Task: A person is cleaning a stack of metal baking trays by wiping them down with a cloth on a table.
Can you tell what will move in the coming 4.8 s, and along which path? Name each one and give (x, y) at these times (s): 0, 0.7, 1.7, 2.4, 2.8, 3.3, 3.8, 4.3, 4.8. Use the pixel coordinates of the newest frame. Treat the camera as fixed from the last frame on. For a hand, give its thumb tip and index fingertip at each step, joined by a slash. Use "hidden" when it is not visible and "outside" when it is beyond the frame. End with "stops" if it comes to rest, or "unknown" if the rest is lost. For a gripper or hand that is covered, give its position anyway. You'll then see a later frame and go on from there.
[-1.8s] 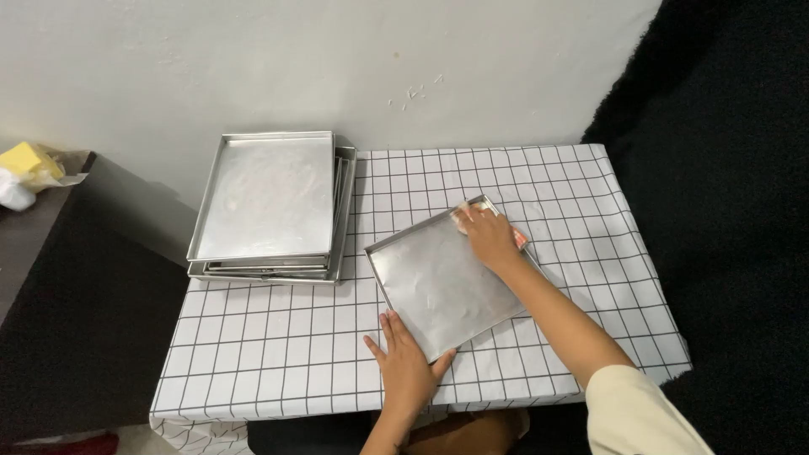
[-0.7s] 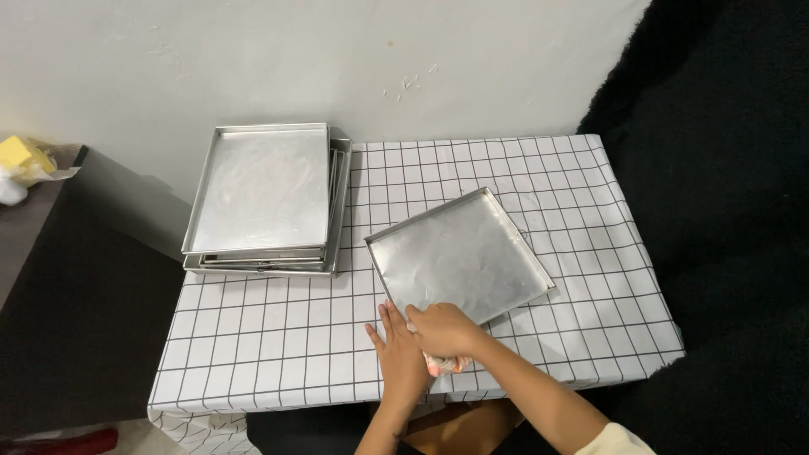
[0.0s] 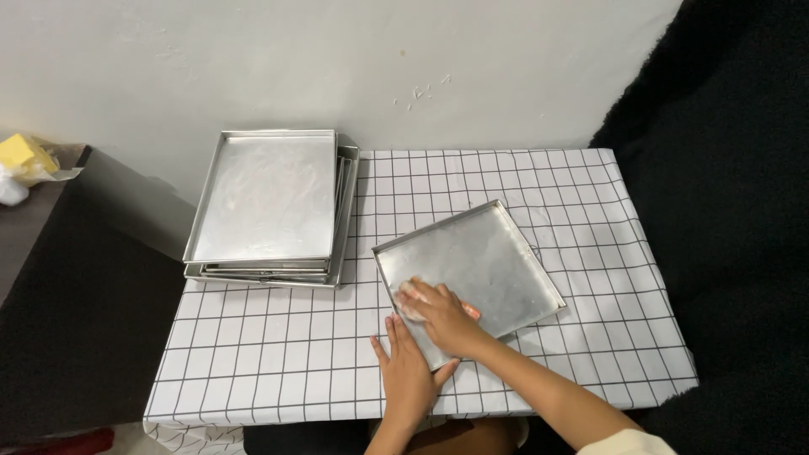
orange and white checked cloth: (430, 307) (412, 275) (411, 273) (546, 287) (494, 356) (501, 256) (424, 283) (420, 285) (539, 297)
right hand: (427, 318)/(397, 294) (407, 283)/(381, 264) (414, 283)/(380, 264) (516, 279)/(521, 275) (479, 337)/(481, 348) (496, 263)/(500, 233) (420, 287)/(399, 286) (409, 290)/(388, 278) (533, 299)/(522, 303)

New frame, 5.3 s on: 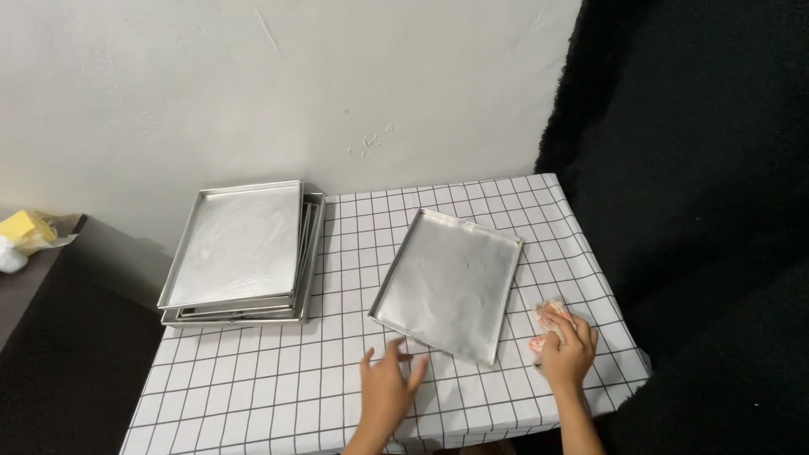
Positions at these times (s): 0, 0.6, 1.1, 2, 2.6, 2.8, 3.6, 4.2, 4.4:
square metal baking tray: (449, 286) (498, 246) (531, 223) stops
rectangular metal baking tray: (236, 245) (236, 245) (236, 245) (240, 245) (229, 256) (201, 244) (208, 205) (195, 219) (192, 215)
left hand: (428, 359)/(406, 341) (444, 277)/(443, 279) (488, 255)/(482, 259) (187, 302)/(146, 309) (146, 305)/(161, 309) (105, 263)/(111, 279) (157, 236)/(172, 233) (145, 243)/(161, 239) (125, 258)/(142, 244)

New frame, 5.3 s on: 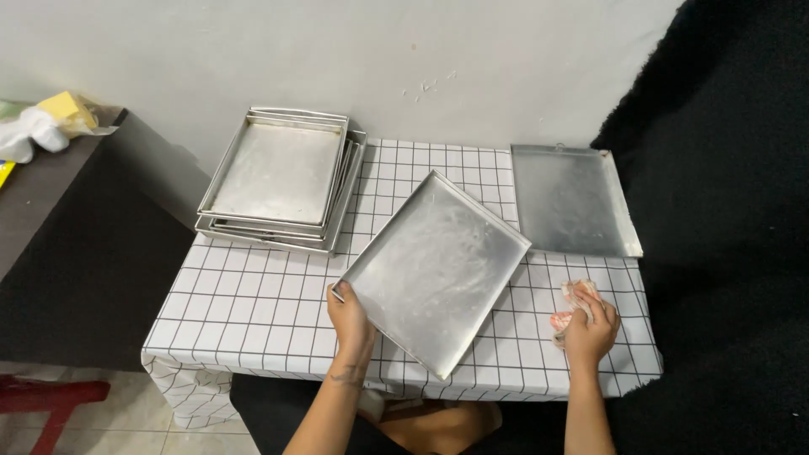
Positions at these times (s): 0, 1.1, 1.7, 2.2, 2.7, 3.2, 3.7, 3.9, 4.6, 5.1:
orange and white checked cloth: (571, 311) (501, 253) (434, 237) (426, 274) (422, 335) (436, 242) (441, 311) (433, 257) (519, 278) (537, 386)
rectangular metal baking tray: (434, 272) (449, 289) (450, 285) (448, 281) (447, 279) (448, 283) (449, 281) (447, 283) (454, 287) (457, 289)
left hand: (344, 284)/(355, 286) (376, 302)/(377, 271) (379, 302)/(386, 264) (396, 280)/(388, 267) (405, 274)/(388, 255) (401, 272)/(390, 256) (402, 273)/(391, 256) (398, 281)/(390, 256) (385, 295)/(387, 256) (386, 301)/(389, 259)
right hand: (582, 314)/(576, 294) (502, 260)/(501, 235) (419, 232)/(412, 214) (405, 285)/(398, 279) (428, 332)/(415, 343) (424, 250)/(412, 240) (422, 325)/(414, 331) (411, 263)/(401, 256) (494, 273)/(500, 278) (516, 364)/(511, 376)

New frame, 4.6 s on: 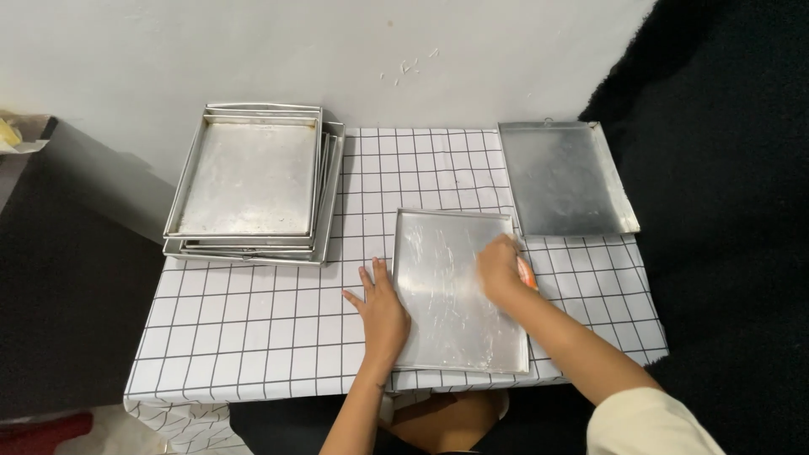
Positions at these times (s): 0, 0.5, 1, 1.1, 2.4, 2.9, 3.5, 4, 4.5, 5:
orange and white checked cloth: (518, 267) (549, 377) (479, 226) (479, 228) (499, 349) (425, 275) (464, 336) (481, 313) (493, 334) (351, 203)
rectangular metal baking tray: (458, 289) (460, 290) (446, 284) (446, 283) (448, 281) (445, 285) (447, 282) (445, 283) (448, 252) (294, 118)
left hand: (386, 306)/(382, 263) (387, 311)/(384, 265) (377, 301)/(378, 268) (376, 301)/(377, 267) (378, 300)/(376, 263) (383, 279)/(380, 266) (383, 287)/(378, 261) (384, 286)/(380, 264) (375, 277)/(367, 243) (218, 189)/(220, 176)
right hand: (492, 265)/(499, 268) (526, 357)/(522, 370) (468, 231)/(445, 221) (468, 235)/(444, 224) (531, 359)/(485, 345) (405, 286)/(389, 285) (450, 351)/(430, 362) (471, 333)/(443, 339) (471, 346)/(454, 346) (338, 214)/(307, 211)

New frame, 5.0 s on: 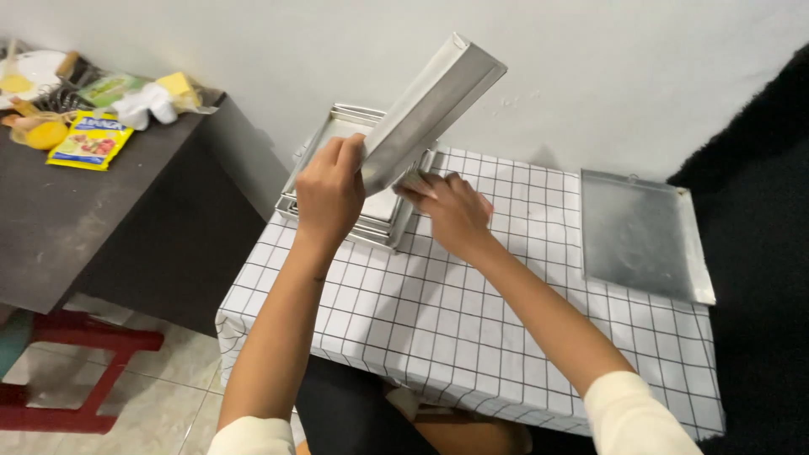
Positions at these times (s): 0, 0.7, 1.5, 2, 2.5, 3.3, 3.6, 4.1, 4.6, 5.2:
orange and white checked cloth: (442, 196) (413, 187) (379, 177) (426, 198) (595, 305) (542, 296) (498, 321) (541, 336) (487, 355) (588, 351)
rectangular metal baking tray: (427, 114) (418, 121) (397, 86) (398, 74) (469, 189) (540, 266) (505, 243) (511, 245) (512, 244) (500, 291)
left hand: (358, 153)/(363, 144) (345, 166)/(360, 157) (308, 153)/(324, 142) (338, 163)/(336, 159) (417, 216)/(413, 216) (460, 295)/(463, 296) (447, 293)/(451, 286) (452, 291)/(454, 288) (452, 291)/(454, 286) (450, 292)/(442, 277)
right hand: (430, 202)/(406, 194) (378, 172)/(371, 161) (377, 149)/(360, 137) (422, 199)/(425, 166) (599, 304)/(609, 268) (534, 298)/(543, 285) (488, 328)/(490, 322) (510, 307)/(513, 295) (475, 332)/(464, 320) (580, 331)/(569, 309)

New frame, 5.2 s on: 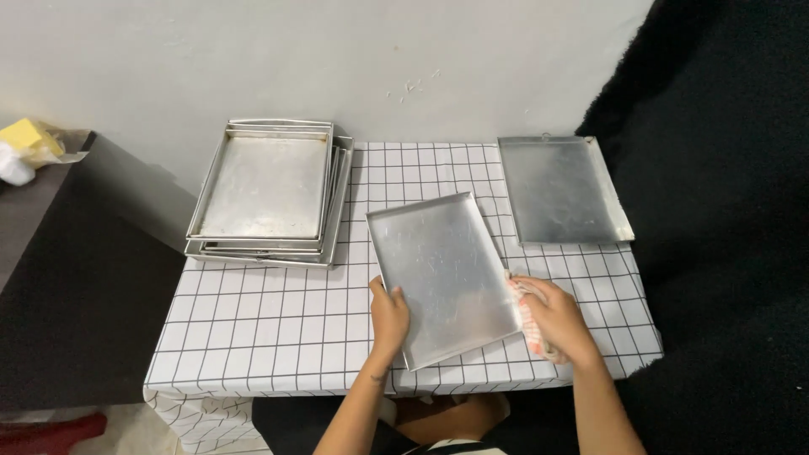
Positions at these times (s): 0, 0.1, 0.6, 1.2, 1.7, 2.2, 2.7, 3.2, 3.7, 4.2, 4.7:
orange and white checked cloth: (533, 321) (518, 318) (502, 280) (425, 248) (464, 262) (415, 246) (441, 299) (462, 343) (565, 301) (445, 279) (484, 225)
left hand: (397, 292)/(385, 279) (400, 300)/(378, 276) (390, 302)/(379, 269) (390, 305)/(381, 269) (391, 308)/(379, 270) (392, 292)/(378, 268) (402, 280)/(380, 269) (394, 301)/(378, 263) (394, 305)/(379, 265) (394, 301)/(379, 264) (423, 286)/(377, 265)
right hand: (522, 303)/(509, 283) (511, 308)/(503, 284) (481, 261)/(479, 244) (406, 249)/(396, 233) (458, 268)/(434, 244) (396, 251)/(381, 230) (417, 311)/(403, 294) (457, 353)/(427, 360) (526, 323)/(524, 326) (424, 293)/(409, 282) (469, 222)/(450, 218)

